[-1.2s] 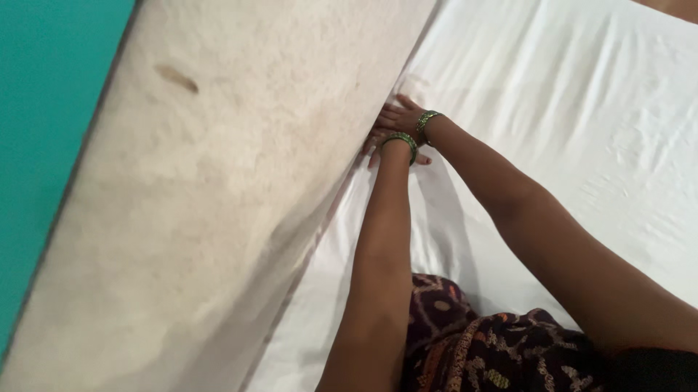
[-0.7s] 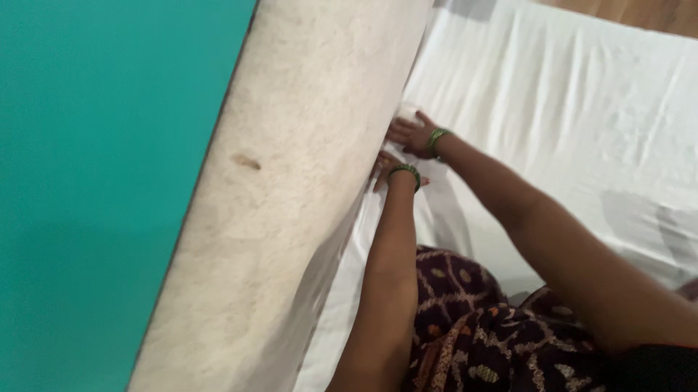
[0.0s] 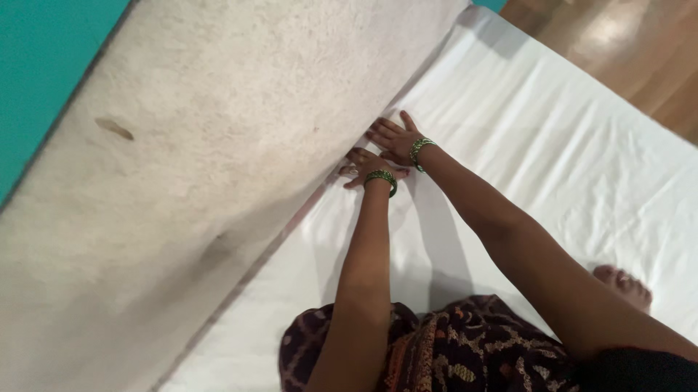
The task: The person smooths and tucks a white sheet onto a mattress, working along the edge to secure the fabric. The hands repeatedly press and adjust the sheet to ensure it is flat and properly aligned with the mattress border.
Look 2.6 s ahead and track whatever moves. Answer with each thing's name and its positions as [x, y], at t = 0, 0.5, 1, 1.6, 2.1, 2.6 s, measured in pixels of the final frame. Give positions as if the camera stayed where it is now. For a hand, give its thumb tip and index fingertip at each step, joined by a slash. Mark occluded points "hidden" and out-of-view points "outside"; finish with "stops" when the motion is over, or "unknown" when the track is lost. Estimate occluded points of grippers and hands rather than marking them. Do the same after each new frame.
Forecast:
white bed sheet: [458, 218] [424, 229] [417, 225] [419, 217] stops
left hand: [409, 173]/[351, 146] [407, 168]/[350, 137] [407, 145]/[356, 113] [401, 139]/[349, 105] [403, 140]/[349, 109] [415, 129]/[371, 100]
right hand: [381, 156]/[369, 133] [381, 152]/[367, 123] [383, 144]/[363, 109] [381, 134]/[361, 101] [390, 128]/[378, 85] [391, 126]/[371, 92]

